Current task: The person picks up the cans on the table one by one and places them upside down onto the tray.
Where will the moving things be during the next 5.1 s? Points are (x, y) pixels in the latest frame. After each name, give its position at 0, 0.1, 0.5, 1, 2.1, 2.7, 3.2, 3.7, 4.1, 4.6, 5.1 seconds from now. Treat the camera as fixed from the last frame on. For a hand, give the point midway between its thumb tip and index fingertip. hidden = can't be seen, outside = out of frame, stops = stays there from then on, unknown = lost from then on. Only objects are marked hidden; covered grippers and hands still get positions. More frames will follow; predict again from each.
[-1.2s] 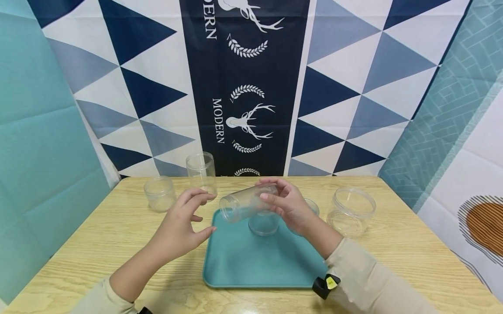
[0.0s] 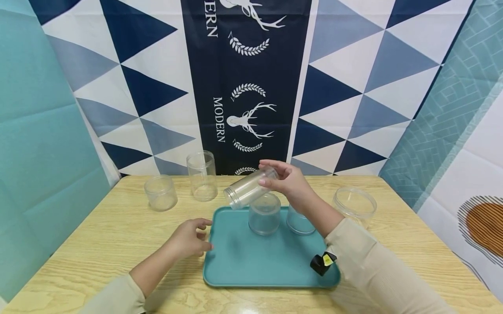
small narrow clear plastic can: (251, 188) (250, 187) (243, 185) (237, 187) (229, 206) (231, 212) stops
left hand: (221, 236) (222, 236) (220, 239) (219, 240) (219, 240) (220, 240) (219, 240) (220, 241) (220, 237) (218, 225) (212, 208)
right hand: (267, 172) (266, 171) (257, 170) (247, 172) (229, 201) (228, 207) (225, 208) (225, 207) (227, 205) (231, 202) (242, 199)

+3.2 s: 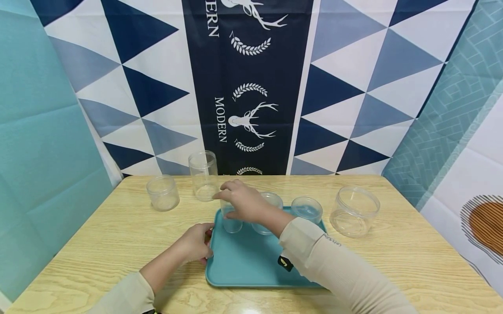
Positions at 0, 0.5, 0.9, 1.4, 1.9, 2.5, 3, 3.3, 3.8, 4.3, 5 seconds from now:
left hand: (221, 240) (222, 241) (222, 237) (220, 226) (214, 208) (213, 195) (216, 191) (218, 189) (217, 182) (214, 174) (211, 164)
right hand: (227, 208) (227, 207) (229, 205) (234, 202) (245, 200) (270, 192) (290, 190) (294, 189) (282, 183) (272, 180) (265, 177)

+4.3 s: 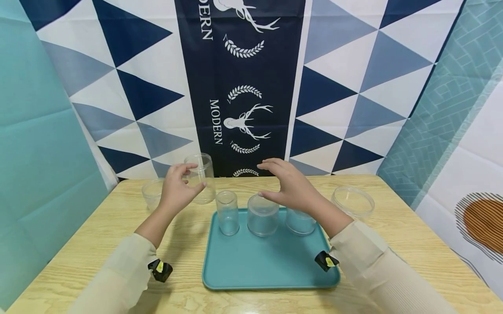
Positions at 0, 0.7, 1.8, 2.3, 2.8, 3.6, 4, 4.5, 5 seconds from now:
tall clear plastic can: (200, 179) (200, 179) (202, 179) (203, 177) (211, 172) (227, 158) (229, 157) (231, 160) (235, 175)
left hand: (209, 175) (207, 165) (219, 163) (220, 163) (224, 159) (234, 148) (234, 150) (230, 156) (232, 173)
right hand: (267, 181) (260, 178) (258, 183) (259, 184) (263, 184) (276, 182) (281, 179) (287, 180) (294, 185)

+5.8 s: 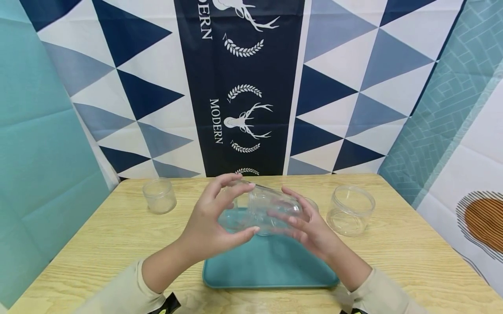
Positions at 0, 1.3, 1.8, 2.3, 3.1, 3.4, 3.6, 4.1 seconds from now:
tall clear plastic can: (263, 210) (313, 223) (333, 228) (340, 227) (325, 231) (321, 236) (320, 237) (315, 240)
left hand: (264, 209) (243, 229) (223, 236) (217, 241) stops
right hand: (292, 201) (344, 211) (367, 210) (374, 209) (340, 217) (332, 224) (328, 228) (317, 235)

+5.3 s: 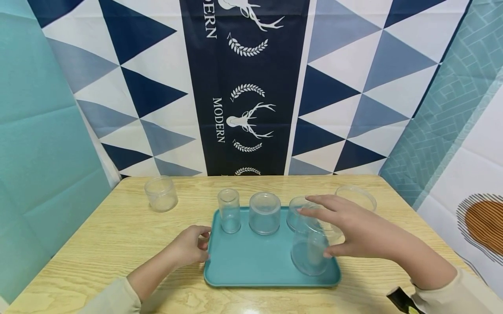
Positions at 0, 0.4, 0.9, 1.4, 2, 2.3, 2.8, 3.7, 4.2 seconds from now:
wide clear plastic can: (353, 210) (353, 210) (353, 210) (353, 210) (353, 210) (353, 210) (353, 210) (353, 208) (351, 195)
left hand: (218, 244) (226, 240) (245, 238) (269, 229) (286, 213) (289, 204) (295, 198) (305, 188) (312, 185)
right hand: (320, 234) (333, 217) (353, 208) (363, 211) (364, 211) (358, 205) (352, 206) (352, 203) (355, 192)

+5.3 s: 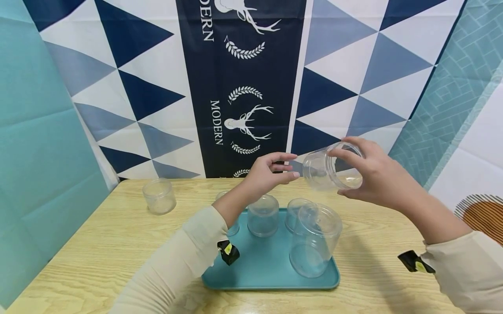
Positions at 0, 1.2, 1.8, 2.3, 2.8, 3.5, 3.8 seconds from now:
wide clear plastic can: (332, 168) (304, 177) (290, 186) (279, 190) (269, 196) (256, 205) (248, 213)
left hand: (306, 166) (288, 159) (276, 170) (264, 177) (255, 182) (244, 190) (239, 196)
right hand: (344, 175) (319, 182) (302, 196) (303, 197) (318, 193) (345, 189) (353, 192)

